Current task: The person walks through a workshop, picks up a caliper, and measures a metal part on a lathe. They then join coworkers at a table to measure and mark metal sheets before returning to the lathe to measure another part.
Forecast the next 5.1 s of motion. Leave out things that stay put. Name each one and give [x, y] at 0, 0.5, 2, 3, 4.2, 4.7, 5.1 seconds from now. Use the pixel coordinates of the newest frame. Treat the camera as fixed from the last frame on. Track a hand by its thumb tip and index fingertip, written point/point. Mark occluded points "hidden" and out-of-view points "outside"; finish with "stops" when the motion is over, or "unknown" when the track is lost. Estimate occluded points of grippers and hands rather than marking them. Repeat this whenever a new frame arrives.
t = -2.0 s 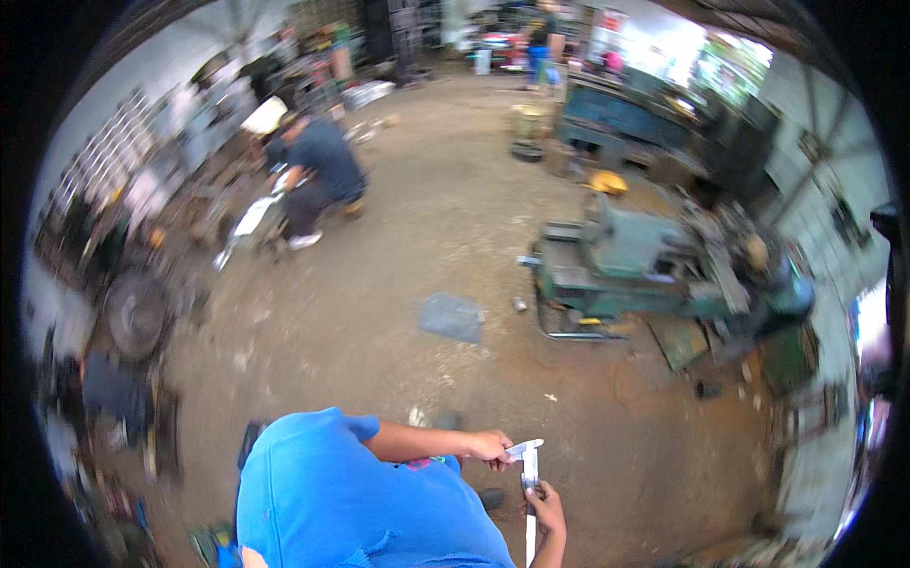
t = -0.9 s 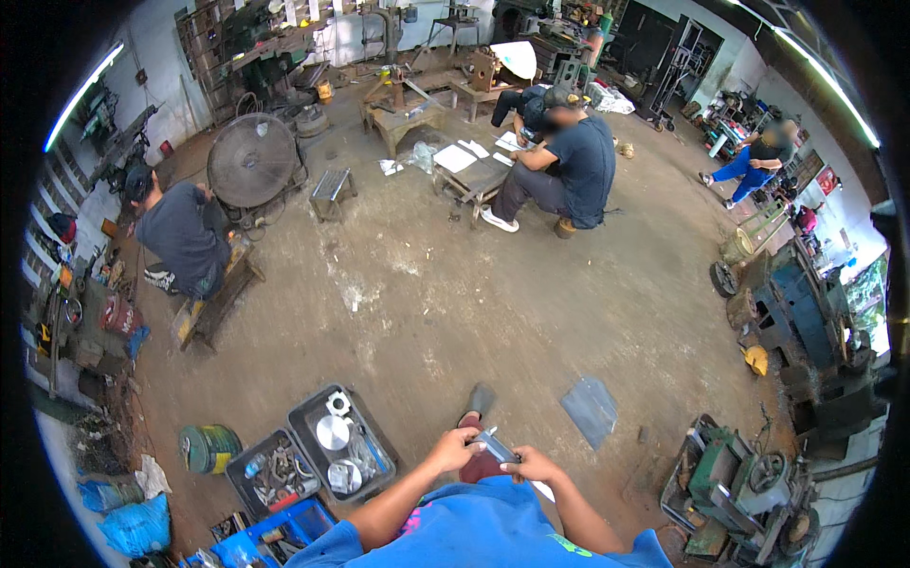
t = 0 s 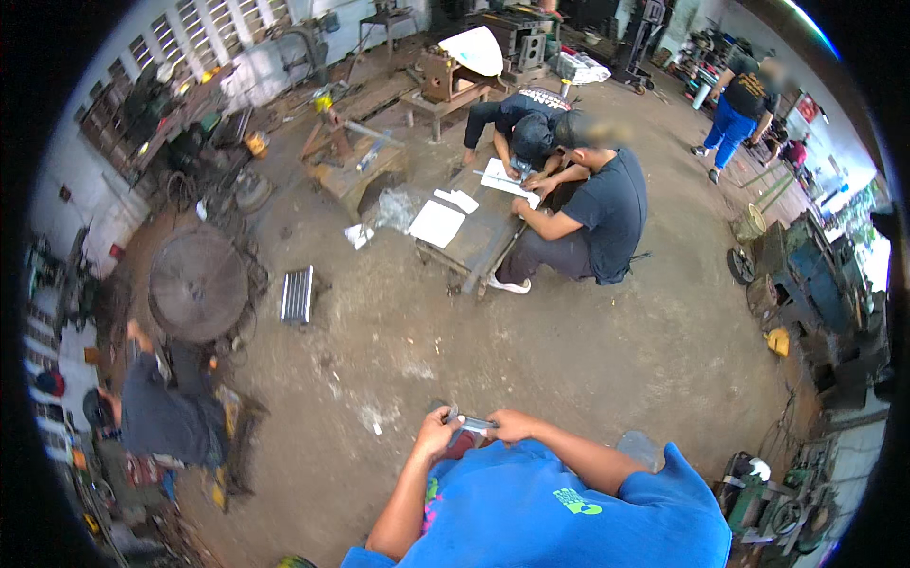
long silver vernier caliper: [478, 425] [420, 294] [484, 233] [480, 239] stops
left hand: [461, 422]/[460, 416] [408, 286]/[407, 284] [360, 232]/[361, 219] [372, 223]/[369, 214] [372, 223]/[367, 215] stops
right hand: [484, 444]/[490, 435] [420, 307]/[429, 304] [467, 245]/[472, 255] [388, 252]/[403, 264] [402, 251]/[406, 261] stops

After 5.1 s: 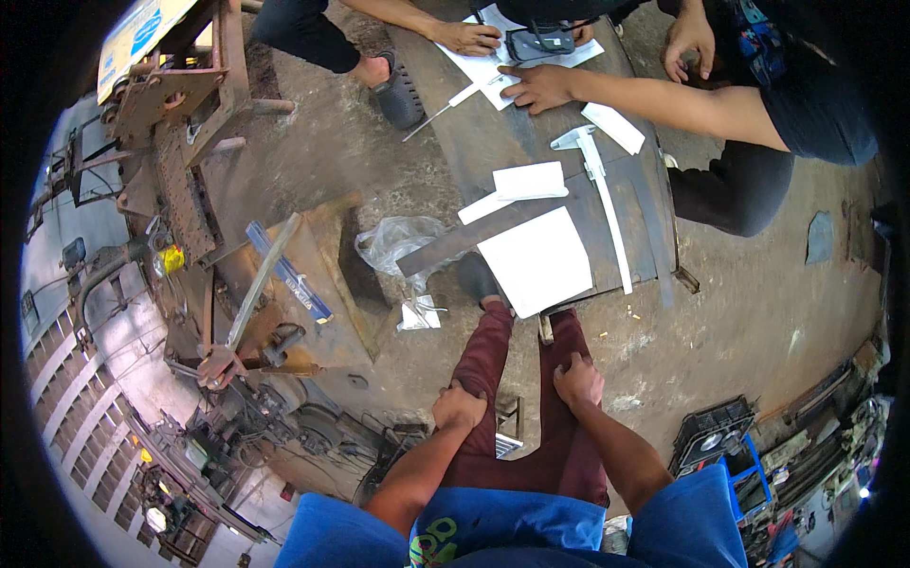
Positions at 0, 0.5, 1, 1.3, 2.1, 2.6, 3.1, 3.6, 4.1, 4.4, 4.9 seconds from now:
left hand: [481, 396]/[454, 386] [484, 397]/[456, 388] [486, 396]/[457, 387] [480, 389]/[452, 380] [472, 342]/[444, 315] [462, 344]/[446, 311] [494, 207]/[471, 193] [455, 266]/[447, 265] [470, 251]/[462, 249] [462, 274]/[452, 266] [426, 269]/[412, 258]
right hand: [562, 367]/[575, 363] [567, 364]/[579, 359] [568, 363]/[580, 359] [565, 362]/[578, 358] [577, 385]/[579, 368] [553, 427]/[556, 418] [539, 438]/[535, 434] [559, 447]/[557, 440] [552, 447]/[552, 438] [540, 460]/[542, 451] [541, 447]/[544, 439]

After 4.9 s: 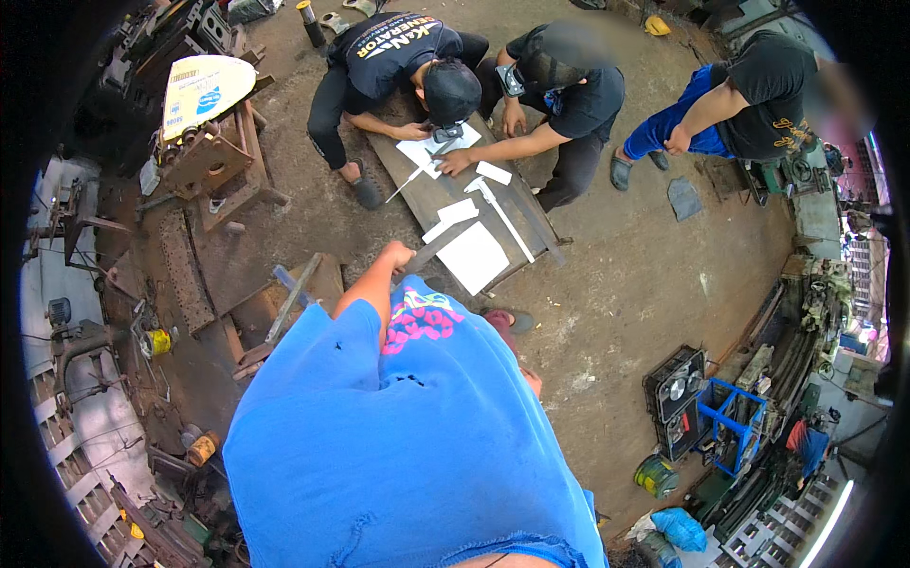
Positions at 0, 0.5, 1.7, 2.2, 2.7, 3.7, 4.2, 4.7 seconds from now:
silver vernier caliper with depth rod: [431, 160] [431, 160] [431, 160] [431, 160] [431, 160] [454, 153] [462, 167] [466, 249]
left hand: [416, 254]/[405, 256] [427, 252]/[417, 245] [421, 260]/[413, 253] [423, 264]/[410, 263] [424, 284]/[416, 277] [427, 181]/[419, 175] [442, 201]/[438, 198] [444, 277]/[438, 276]
right hand: [518, 368]/[519, 367] [517, 374]/[516, 374] [517, 365]/[517, 364] [516, 365]/[517, 364] [517, 382]/[514, 381] [494, 373]/[513, 372] [480, 367]/[502, 368] [476, 359]/[492, 359]

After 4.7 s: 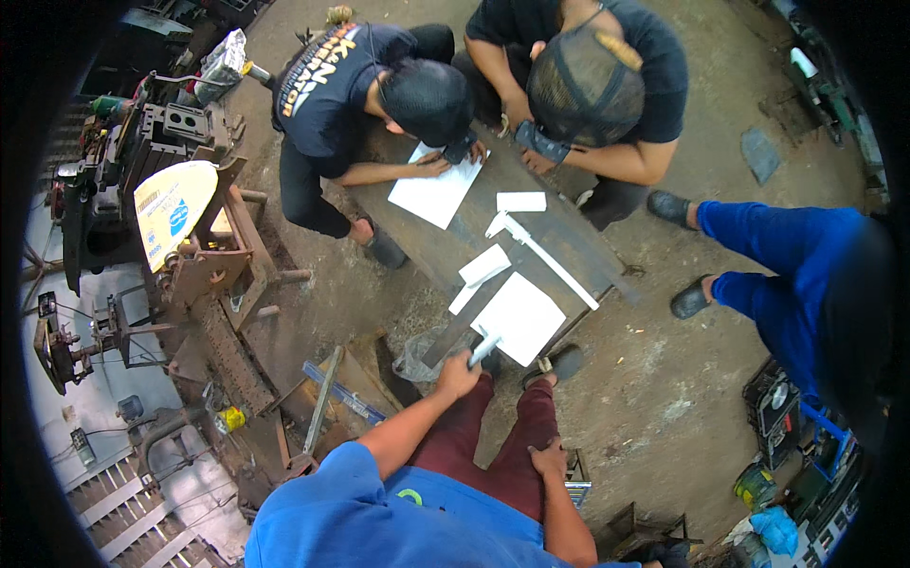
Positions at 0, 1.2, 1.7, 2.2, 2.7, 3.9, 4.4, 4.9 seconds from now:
silver vernier caliper with depth rod: [485, 346] [622, 454] [533, 472] [504, 482] [516, 464] [520, 467] [484, 458] [454, 445]
left hand: [478, 363]/[470, 363] [482, 412]/[482, 402] [494, 441]/[495, 440] [462, 443]/[458, 449] [474, 439]/[468, 442] [484, 433]/[480, 428] [442, 428]/[446, 433] [402, 418]/[415, 425]
right hand: [532, 448]/[554, 441] [632, 506]/[633, 503] [575, 498]/[578, 492] [563, 506]/[571, 502] [574, 484]/[578, 479] [564, 497]/[574, 489] [548, 483]/[560, 473] [532, 486]/[549, 470]

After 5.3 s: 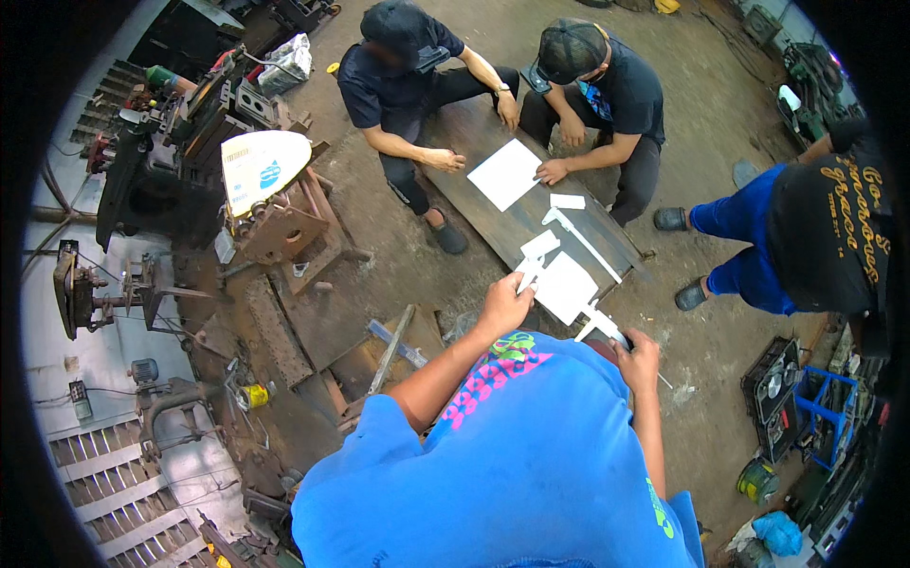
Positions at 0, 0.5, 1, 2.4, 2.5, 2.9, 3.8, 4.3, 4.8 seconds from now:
silver vernier caliper with depth rod: [573, 297] [577, 297] [583, 293] [570, 278] [570, 270] [563, 258] [570, 238] [562, 263] [636, 255]
left hand: [534, 285]/[532, 285] [549, 280]/[540, 270] [546, 269]/[547, 273] [529, 263]/[526, 241] [526, 253]/[524, 235] [512, 237]/[505, 215] [506, 204]/[499, 185] [515, 229]/[513, 210] [599, 214]/[596, 194]
right hand: [616, 344]/[622, 335] [616, 341]/[625, 338] [627, 334]/[632, 324] [630, 317]/[635, 307] [629, 310]/[635, 299] [625, 299]/[632, 284] [625, 292]/[642, 256] [611, 305]/[612, 296] [675, 301]/[672, 303]

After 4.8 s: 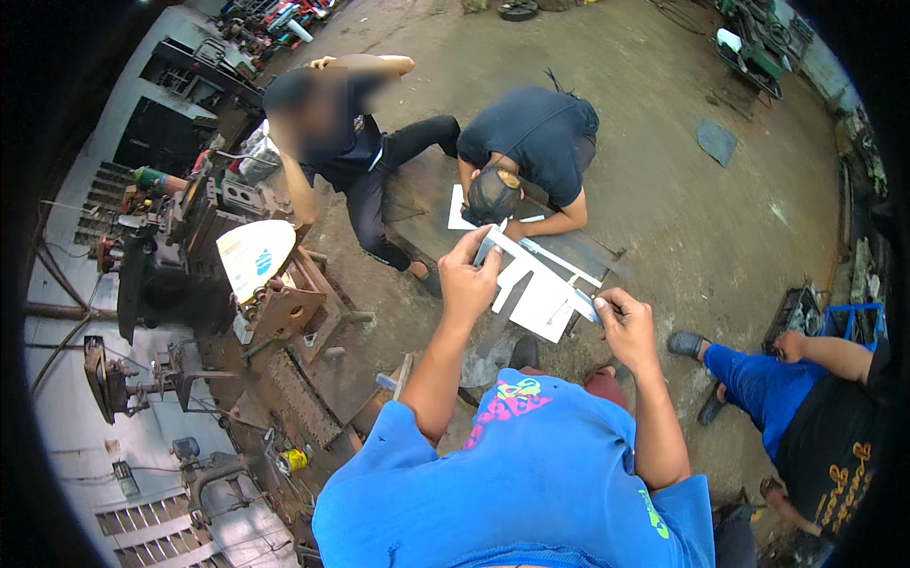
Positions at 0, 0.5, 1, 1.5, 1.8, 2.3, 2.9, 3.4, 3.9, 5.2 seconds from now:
silver vernier caliper with depth rod: [542, 271] [713, 304] [744, 270] [746, 175] [781, 154] [819, 156] [850, 161] hidden hidden hidden
left hand: [493, 246]/[488, 229] [708, 277]/[708, 260] [741, 238]/[740, 223] [730, 149]/[728, 140] [768, 130]/[768, 126] [811, 137]/[809, 135] [843, 139]/[843, 141] unknown
right hand: [598, 303]/[599, 305] [721, 327]/[716, 339] [750, 302]/[745, 313] [762, 200]/[760, 205] [793, 181]/[792, 183] [827, 176]/[826, 182] [855, 179]/[856, 185] [876, 180]/[876, 184] unknown

